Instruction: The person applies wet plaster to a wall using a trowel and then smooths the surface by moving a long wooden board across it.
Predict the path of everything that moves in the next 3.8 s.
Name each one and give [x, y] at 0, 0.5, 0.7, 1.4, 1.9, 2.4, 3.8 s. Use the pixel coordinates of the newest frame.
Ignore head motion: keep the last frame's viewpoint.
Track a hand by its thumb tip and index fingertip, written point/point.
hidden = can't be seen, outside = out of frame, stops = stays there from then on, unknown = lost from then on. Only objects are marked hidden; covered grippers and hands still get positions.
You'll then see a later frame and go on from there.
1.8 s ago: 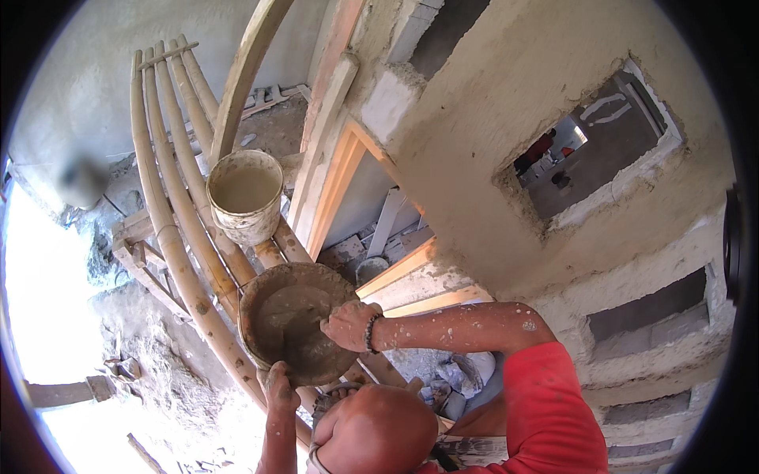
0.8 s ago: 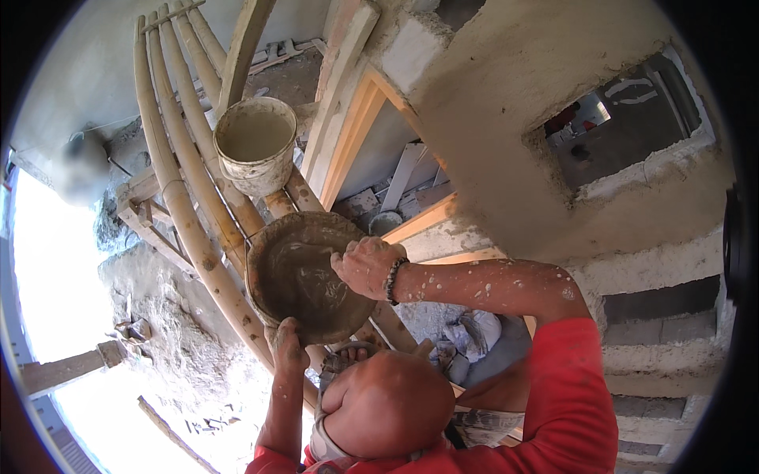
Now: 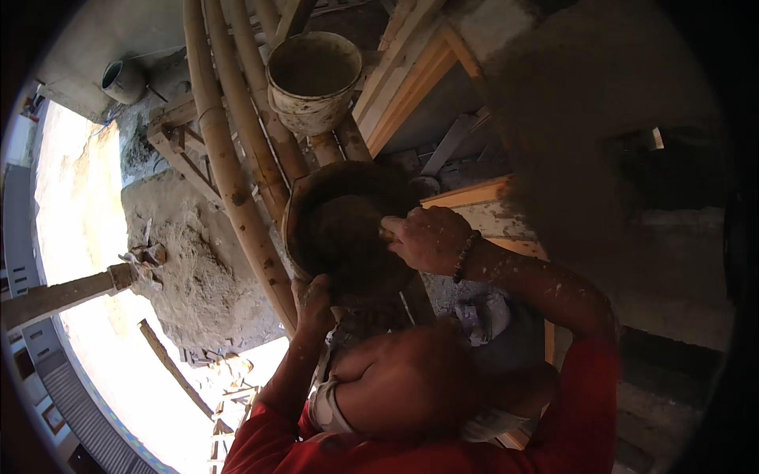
trowel with wooden handle: [374, 228] [363, 249] [368, 258] [361, 247] [369, 209] [369, 247] [389, 205]
right hand: [394, 245]/[394, 233] [385, 277]/[389, 273] [392, 274]/[398, 273] [381, 270]/[383, 267] [382, 235]/[389, 237] [398, 272]/[402, 265] [399, 229]/[402, 222]

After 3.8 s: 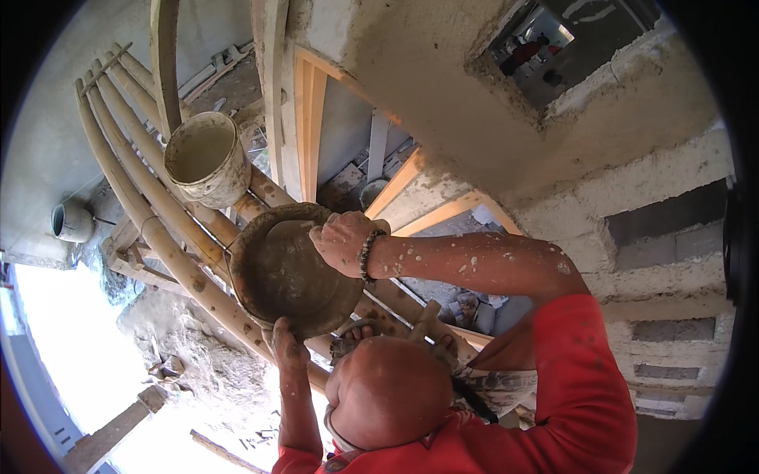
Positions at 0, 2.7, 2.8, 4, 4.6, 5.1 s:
dark mortar-coated bucket: [296, 270] [301, 248] [303, 246] [306, 233] [298, 240] [306, 251]
trowel with wooden handle: [311, 232] [336, 253] [340, 253] hidden hidden hidden
left hand: [292, 329]/[288, 318] [287, 313]/[291, 309] [285, 312]/[291, 310] [315, 313]/[305, 304] [306, 313]/[305, 309] [310, 310]/[300, 303]
right hand: [328, 248]/[330, 241] [328, 285]/[325, 279] [330, 284]/[327, 279] [331, 285]/[329, 280] [323, 286]/[327, 281] [315, 241]/[321, 237]

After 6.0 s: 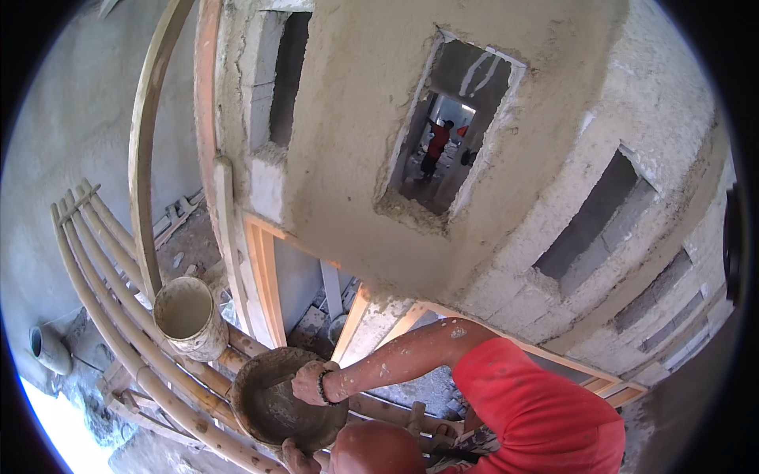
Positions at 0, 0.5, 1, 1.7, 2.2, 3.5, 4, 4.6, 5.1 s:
dark mortar-coated bucket: [289, 401] [290, 401] [288, 402] [312, 392] [339, 367] [607, 167] [659, 91] [658, 70] [664, 83]
trowel with wooden handle: [287, 386] [276, 383] [295, 401] [317, 404] [346, 340] [621, 176] [648, 123] [671, 85] [644, 42]
left hand: [317, 444]/[292, 439] [317, 445]/[291, 439] [302, 447]/[294, 440] [315, 438]/[307, 431] [328, 410]/[327, 401] [652, 202]/[603, 199] unknown
right hand: [309, 392]/[313, 391] [301, 387]/[304, 385] [323, 413]/[324, 410] [344, 409]/[346, 406] [369, 353]/[370, 350] [666, 204]/[649, 204] [678, 149]/[660, 132] [700, 120]/[679, 104] [662, 52]/[645, 50]

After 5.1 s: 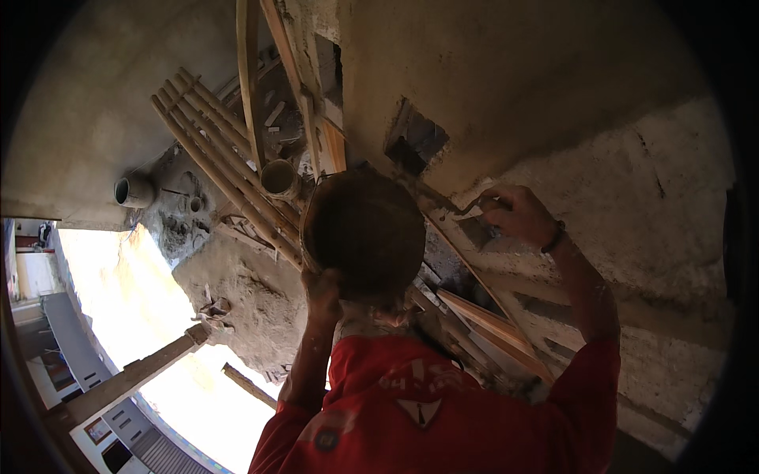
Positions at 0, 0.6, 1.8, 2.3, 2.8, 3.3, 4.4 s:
dark mortar-coated bucket: [364, 235] [411, 233] [424, 233] [458, 213] [429, 218] [435, 220] [435, 208]
trowel with wooden handle: [448, 204] [453, 224] [534, 183] [484, 234] [515, 218] [607, 118] [633, 155]
left hand: [344, 288]/[343, 278] [375, 267]/[378, 243] [387, 260]/[386, 241] [415, 240]/[409, 205] [387, 244]/[388, 211] [392, 244]/[395, 220] [389, 232]/[391, 206]
right hand: [498, 211]/[496, 196] [477, 244]/[467, 229] [596, 219]/[596, 185] [503, 263]/[501, 244] [604, 263]/[605, 219] [659, 191]/[662, 153] [705, 238]/[699, 193]

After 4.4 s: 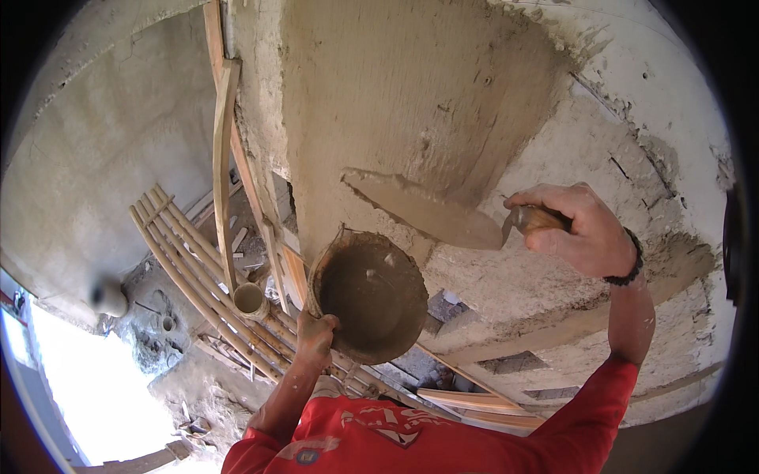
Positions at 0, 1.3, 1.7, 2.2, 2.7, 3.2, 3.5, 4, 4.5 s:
dark mortar-coated bucket: [369, 296] [331, 283] [275, 257] [245, 269] [269, 283] [271, 279] [271, 285] [285, 297] [298, 306]
trowel with wooden handle: [451, 220] [349, 294] [302, 238] [280, 92] [296, 245] [299, 291] [291, 289] [297, 288] [370, 214]
left hand: [339, 317]/[339, 300] [305, 307]/[301, 286] [256, 284]/[250, 267] [231, 305]/[221, 282] [255, 308]/[245, 287] [259, 303]/[250, 284] [259, 312]/[248, 294] [273, 323]/[267, 309] [284, 330]/[277, 314]
right hand: [533, 235]/[524, 210] [386, 309]/[382, 289] [347, 247]/[342, 223] [329, 68]/[340, 61] [334, 231]/[323, 217] [326, 293]/[318, 281] [324, 297]/[316, 282] [335, 287]/[329, 270] [388, 234]/[391, 213]

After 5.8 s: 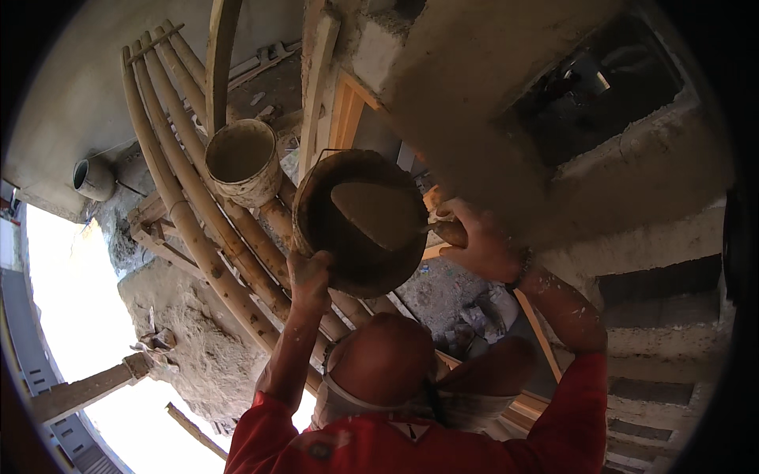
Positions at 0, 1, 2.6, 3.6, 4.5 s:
dark mortar-coated bucket: [361, 222] [375, 253] [328, 249] [294, 265] [274, 245]
trowel with wooden handle: [391, 217] [408, 233] [356, 237] [322, 265] [287, 257]
left hand: [327, 263]/[328, 245] [338, 278]/[342, 256] [306, 284]/[295, 254] [278, 300]/[274, 287] [274, 299]/[268, 284]
right hand: [446, 245]/[441, 211] [449, 263]/[443, 244] [403, 258]/[396, 232] [365, 271]/[344, 247] [347, 258]/[336, 235]

